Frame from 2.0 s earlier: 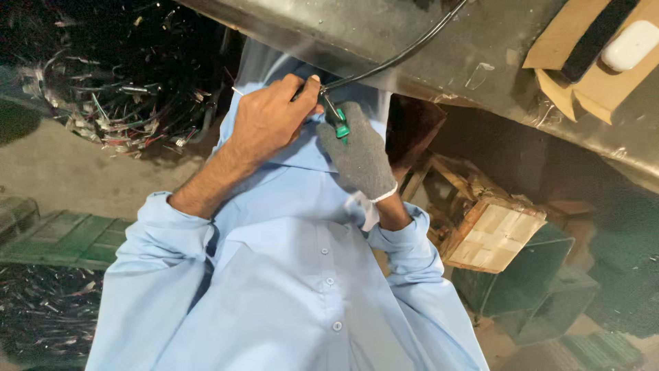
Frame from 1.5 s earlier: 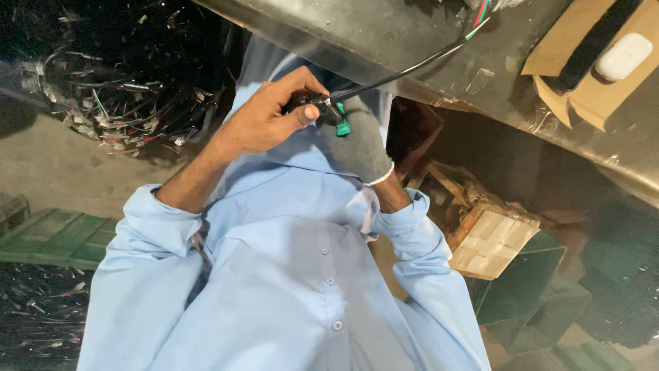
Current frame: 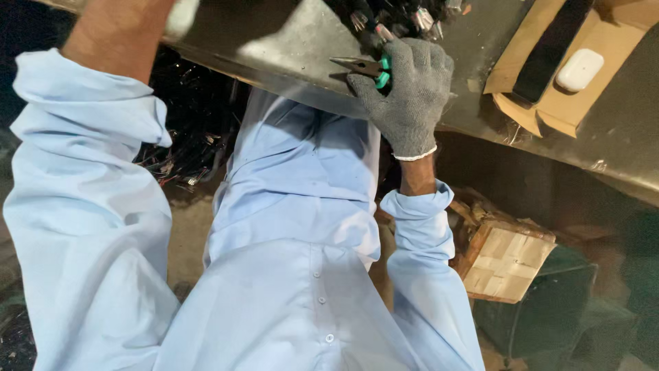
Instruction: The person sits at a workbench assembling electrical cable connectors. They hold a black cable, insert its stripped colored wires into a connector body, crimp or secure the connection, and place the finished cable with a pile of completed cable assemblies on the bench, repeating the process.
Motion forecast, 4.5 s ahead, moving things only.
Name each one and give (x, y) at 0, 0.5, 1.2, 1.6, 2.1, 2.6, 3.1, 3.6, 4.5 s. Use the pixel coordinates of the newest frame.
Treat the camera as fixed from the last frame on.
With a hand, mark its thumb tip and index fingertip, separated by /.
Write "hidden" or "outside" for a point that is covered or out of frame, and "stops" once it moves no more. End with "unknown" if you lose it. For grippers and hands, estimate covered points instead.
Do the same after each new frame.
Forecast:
black ignition switch cable: hidden (387, 39) (461, 119) (322, 124) (301, 142) (277, 111) (352, 138) (384, 127) hidden
right hand: (352, 78)/(386, 46) (360, 116)/(395, 55) (389, 138)/(376, 124) (333, 151)/(332, 138) (313, 157)/(316, 146) (318, 142)/(315, 131) (312, 143)/(310, 130) (318, 147)/(325, 137) (473, 159)/(485, 123)

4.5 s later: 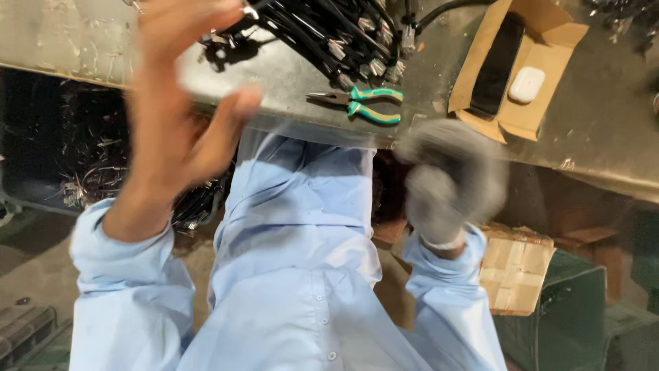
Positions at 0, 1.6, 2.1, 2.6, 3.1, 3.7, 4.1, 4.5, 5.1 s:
green and yellow needle-nose pliers: (357, 102) (357, 102) (357, 102) (357, 102) (357, 102) (357, 102) (362, 175) (322, 173) (324, 174)
black ignition switch cable: hidden (259, 109) (259, 109) (259, 109) (327, 52) (362, 119) (359, 132) (360, 139) (343, 122)
left hand: (248, 80)/(226, 25) outside/(214, 351) outside/(218, 354) (212, 189)/(145, 74) (274, 109)/(258, 85) (312, 177)/(298, 152) (315, 181)/(301, 156) (311, 187)/(302, 170) (304, 173)/(289, 154)

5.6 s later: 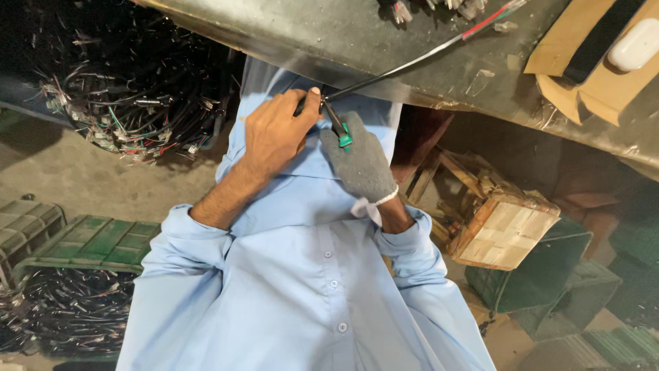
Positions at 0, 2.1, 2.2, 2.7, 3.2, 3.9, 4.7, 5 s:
green and yellow needle-nose pliers: (340, 128) (406, 55) (416, 50) stops
black ignition switch cable: hidden hidden outside (340, 132) (344, 133) (436, 90) (433, 106) (413, 93)
left hand: (316, 115)/(316, 90) outside (394, 70)/(354, 57) (287, 123)/(272, 90) (320, 129)/(300, 111) (330, 132)/(343, 131) (342, 131)/(348, 114) (345, 134)/(352, 117)
right hand: (325, 135)/(340, 126) (384, 67)/(418, 42) (423, 98)/(402, 35) (361, 151)/(361, 134) (349, 141)/(346, 122) (366, 121)/(365, 108) (345, 131)/(351, 122) (343, 132)/(347, 117)

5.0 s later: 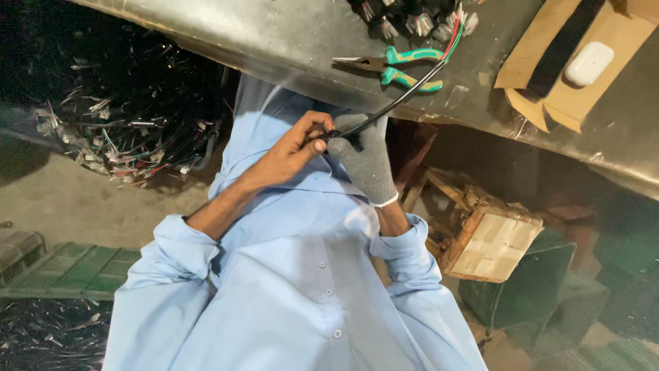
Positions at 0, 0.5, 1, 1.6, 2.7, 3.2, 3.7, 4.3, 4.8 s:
green and yellow needle-nose pliers: (390, 67) (384, 106) (334, 133) (336, 145) (340, 142) (327, 135) (379, 66) (389, 64) (389, 64)
black ignition switch cable: (394, 104) (364, 66) (381, 93) (370, 80) (384, 100) (374, 76) hidden hidden hidden
black ignition switch cable: hidden hidden hidden hidden hidden hidden hidden (402, 65) (333, 143)
left hand: (333, 143)/(339, 127) (313, 130)/(301, 89) (313, 147)/(311, 130) (317, 141)/(303, 116) (313, 134)/(317, 128) (316, 139)/(301, 115) (175, 43)/(105, 10) (349, 86)/(350, 82) (312, 154)/(300, 139)
right hand: (331, 142)/(335, 128) (366, 104)/(396, 81) (324, 142)/(327, 116) (324, 154)/(338, 144) (321, 143)/(333, 128) (316, 143)/(321, 123) (347, 78)/(385, 39) (400, 84)/(389, 85) (354, 155)/(349, 140)

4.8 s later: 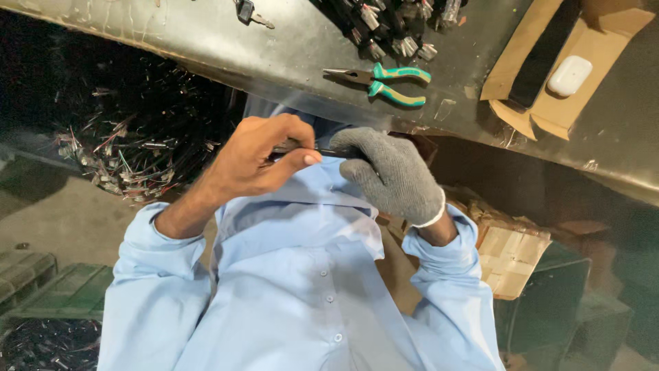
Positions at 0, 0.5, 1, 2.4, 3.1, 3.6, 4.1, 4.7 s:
green and yellow needle-nose pliers: (379, 81) (379, 81) (379, 81) (379, 81) (374, 156) (341, 155) (336, 165) (332, 161)
black ignition switch cable: (329, 153) (320, 155) (403, 131) (393, 116) (376, 110) (380, 115) (371, 105) (364, 102)
left hand: (310, 163)/(299, 149) (262, 127)/(235, 106) (319, 159)/(315, 142) (332, 160)/(336, 145) (317, 162)/(310, 133) (317, 163)/(315, 148) (321, 157)/(309, 133) (315, 148)/(304, 127)
right hand: (349, 163)/(345, 150) (337, 169)/(332, 154) (348, 148)/(343, 140) (337, 159)/(341, 148) (346, 143)/(358, 137) (328, 161)/(333, 151) (322, 173)/(335, 164) (319, 170)/(330, 157)

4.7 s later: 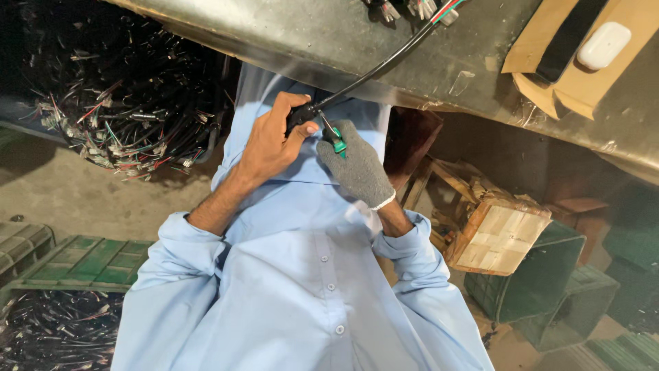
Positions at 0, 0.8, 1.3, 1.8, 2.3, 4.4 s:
green and yellow needle-nose pliers: (335, 137) (343, 131) (341, 136) (334, 132) (340, 133) (404, 46)
black ignition switch cable: (373, 72) (380, 78) (379, 73) (380, 77) (384, 91) hidden
left hand: (317, 124)/(304, 100) (320, 130)/(312, 108) (321, 127)/(310, 99) (313, 117)/(312, 96) (313, 131)/(314, 115) unknown
right hand: (321, 147)/(332, 133) (326, 137)/(339, 123) (325, 146)/(339, 132) (320, 143)/(335, 127) (324, 138)/(332, 120) (377, 71)/(392, 43)

